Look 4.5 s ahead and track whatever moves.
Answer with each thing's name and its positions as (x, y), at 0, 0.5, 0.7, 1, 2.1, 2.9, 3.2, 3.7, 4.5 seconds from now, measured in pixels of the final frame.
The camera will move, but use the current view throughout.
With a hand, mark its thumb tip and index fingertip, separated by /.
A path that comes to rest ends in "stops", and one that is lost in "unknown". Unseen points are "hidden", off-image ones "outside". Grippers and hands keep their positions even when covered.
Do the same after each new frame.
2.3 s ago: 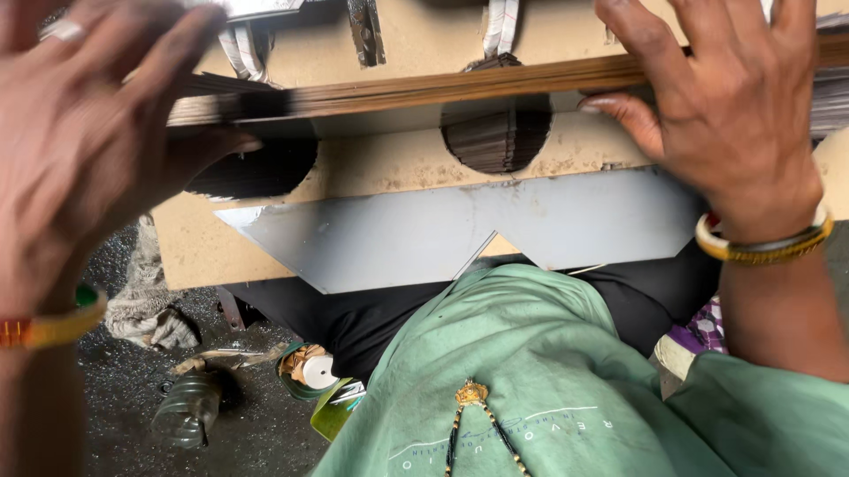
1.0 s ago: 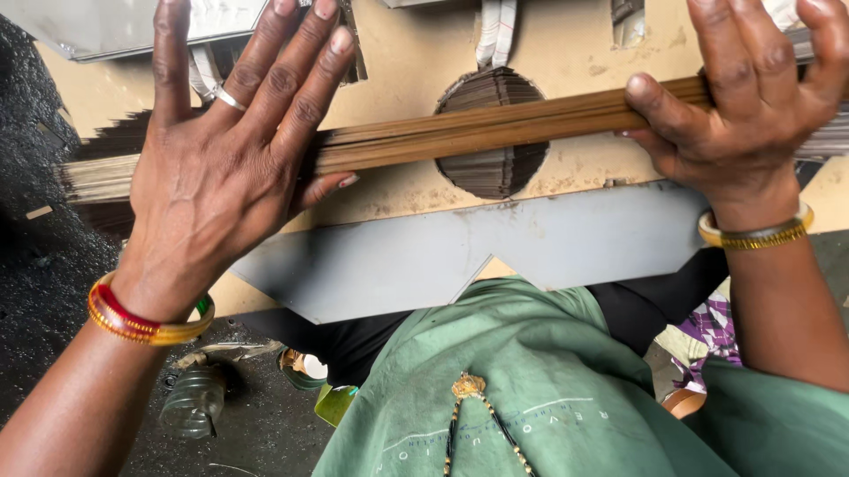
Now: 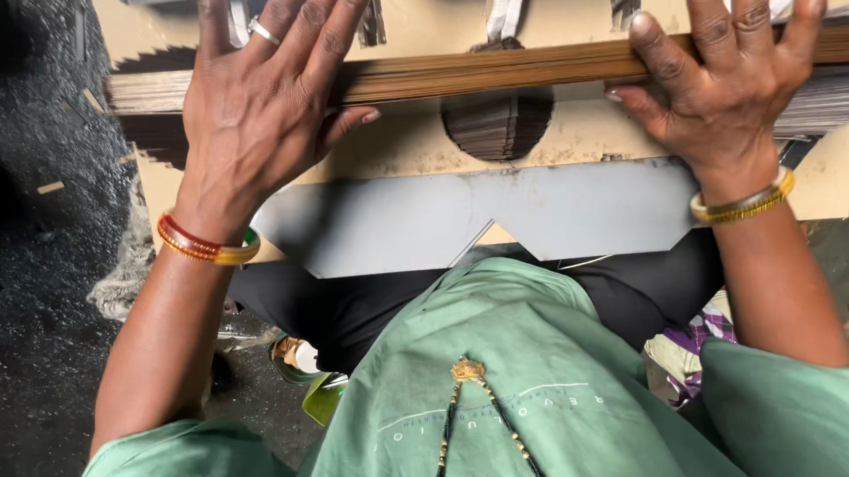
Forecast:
notched grey metal sheet: (491, 196) (491, 196) (490, 194) (486, 194) (597, 154) (539, 102) (523, 104) (511, 107) hidden
left hand: (385, 124)/outside (443, 190)/(434, 99) (478, 244)/(458, 154) (467, 248)/(447, 164) (458, 164)/(495, 135) (506, 110)/(526, 82) (481, 102)/(490, 92) (478, 96)/(504, 19) (484, 245)/(491, 156)
right hand: (612, 94)/(618, 4) (600, 129)/(637, 42) (516, 239)/(545, 148) (513, 245)/(531, 161) outside (787, 111)/(848, 71) (717, 96)/(788, 36) (764, 138)/outside (582, 221)/(628, 144)

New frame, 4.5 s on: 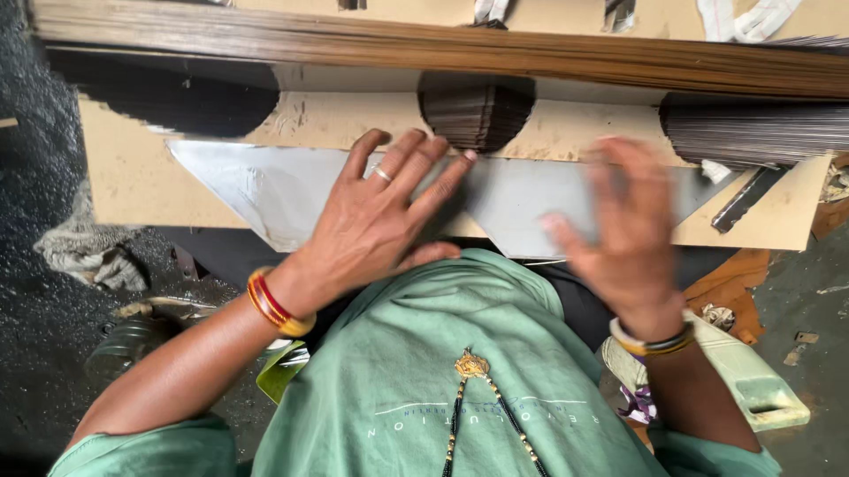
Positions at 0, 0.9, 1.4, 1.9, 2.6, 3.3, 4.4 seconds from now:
notched grey metal sheet: (488, 196) (472, 185) (472, 184) (478, 182) (479, 226) (425, 192) (484, 94)
left hand: (449, 237)/(464, 145) (445, 243)/(433, 146) (444, 241)/(434, 148) (447, 240)/(430, 145) (433, 233)/(452, 194) (181, 161)/(170, 146) (96, 92)/(53, 67)
right hand: (551, 225)/(605, 152) (495, 244)/(536, 157) (499, 239)/(534, 154) (507, 236)/(538, 152) (509, 256)/(566, 194) (608, 236)/(611, 221) (620, 130)/(626, 120)

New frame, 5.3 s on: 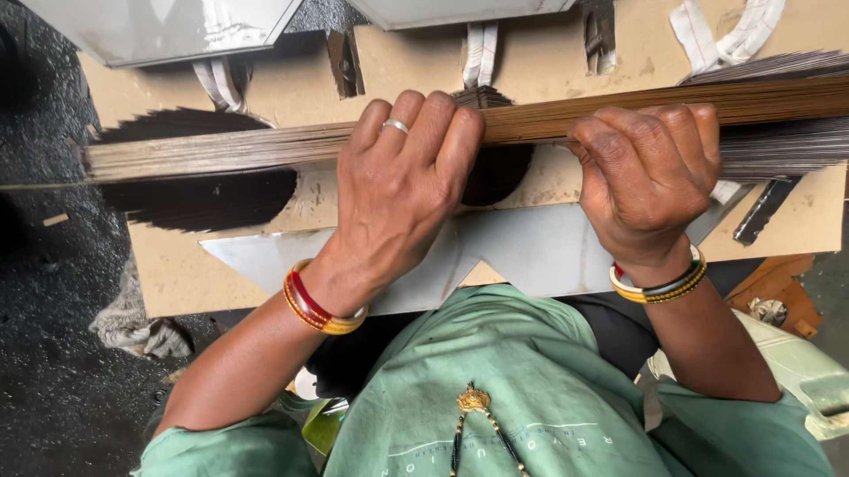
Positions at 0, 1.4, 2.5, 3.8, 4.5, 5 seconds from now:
notched grey metal sheet: (480, 236) (474, 232) (529, 193) (506, 147) (512, 146) (493, 142)
left hand: (452, 137)/(455, 131) (441, 309)/(431, 206) (413, 225)/(413, 201) (468, 150)/(471, 148) (466, 147)/(479, 143) (468, 136)/(470, 136)
right hand: (579, 127)/(585, 130) (500, 287)/(526, 199) (847, 147)/(848, 155) unknown

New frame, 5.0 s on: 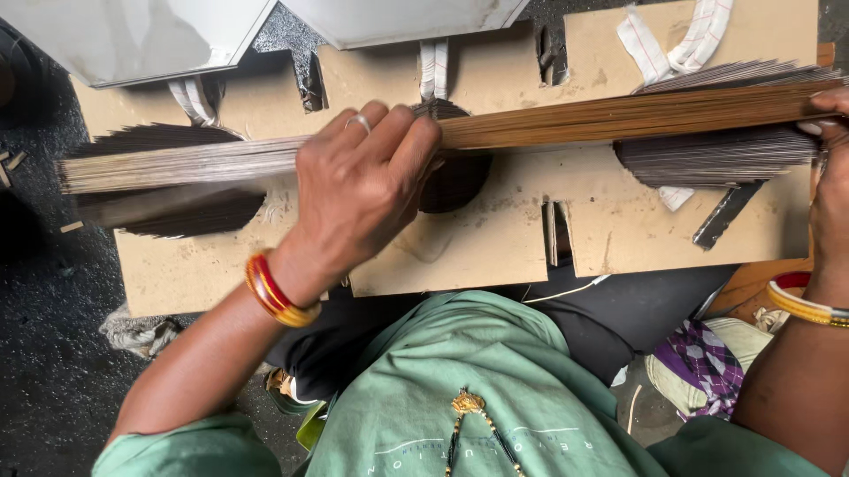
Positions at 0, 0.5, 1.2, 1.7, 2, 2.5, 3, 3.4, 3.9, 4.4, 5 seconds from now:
stack of notched grey metal sheets: (245, 13) (245, 13) (245, 13) (204, 0) (220, 18) (324, 114) (423, 299) (435, 257) (420, 254) (407, 266) (407, 266)
left hand: (423, 145)/(423, 145) (451, 174)/(448, 37) (364, 109)/outside (269, 138)/outside (257, 131)/outside (245, 197)/(277, 101) (346, 360)/(391, 277) (350, 294)/(418, 242) (406, 334)/(391, 218) (414, 269)/(400, 207) (438, 299)/(416, 225)
right hand: (834, 103)/(810, 88) (673, 206)/(666, 98) (577, 168)/outside (411, 121)/outside (434, 112)/outside (574, 189)/outside (580, 348)/(547, 244) (595, 323)/(577, 216) (504, 310)/(528, 214) (472, 285)/(483, 217) (481, 294)/(498, 225)

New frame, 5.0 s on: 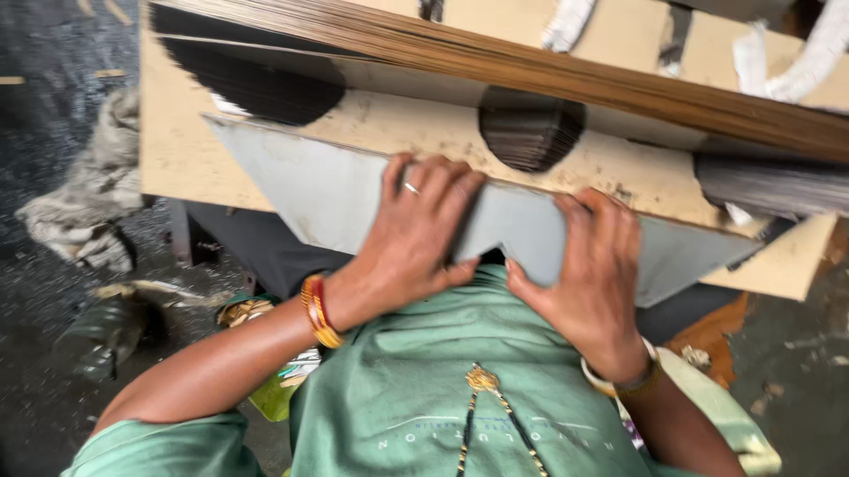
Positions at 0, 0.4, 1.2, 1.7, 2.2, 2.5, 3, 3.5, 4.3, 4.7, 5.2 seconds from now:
notched grey metal sheet: (504, 216) (502, 233) (460, 119) (476, 99) (512, 196) (498, 201) (503, 203) (513, 207) (518, 207) (520, 204) (525, 248)
left hand: (471, 263)/(484, 180) (447, 242)/(484, 231) (160, 13)/(134, 2) outside (242, 165)/(240, 97) (406, 222)/(412, 137) (472, 264)/(484, 161) (487, 255)/(495, 161) (490, 253)/(496, 160) (489, 244)/(489, 163) (483, 240)/(511, 221)
right hand: (515, 267)/(562, 202) (604, 277)/(614, 268) (617, 215)/(621, 210) (620, 195)/(624, 184) (611, 236)/(631, 223) (562, 245)/(573, 196) (508, 255)/(540, 185) (521, 252)/(550, 181) (517, 246)/(550, 183) (518, 250)/(547, 179) (528, 266)/(586, 228)

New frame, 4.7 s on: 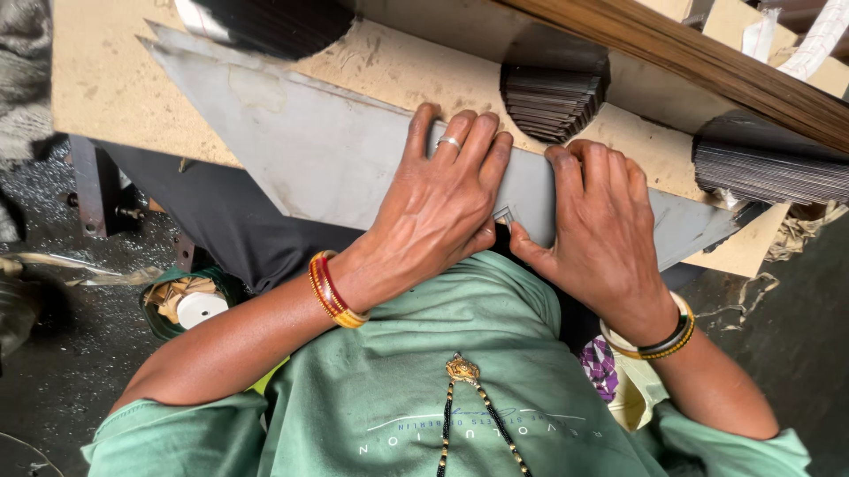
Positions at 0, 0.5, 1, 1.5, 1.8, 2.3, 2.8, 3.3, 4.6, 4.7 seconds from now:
notched grey metal sheet: (524, 179) (527, 226) (493, 206) (502, 90) (511, 54) (525, 126) (514, 106) (499, 79) (572, 75) (571, 73)
left hand: (487, 221)/(498, 131) (483, 216)/(522, 196) (437, 200)/(453, 163) outside outside outside outside outside outside outside
right hand: (516, 228)/(555, 153) (524, 245)/(590, 206) (574, 252)/(582, 246) (582, 183)/(594, 173) (585, 154)/(600, 147) (570, 194)/(586, 189) (568, 174)/(592, 172) (560, 148)/(584, 151) (646, 115)/(680, 109) (652, 119)/(684, 115)

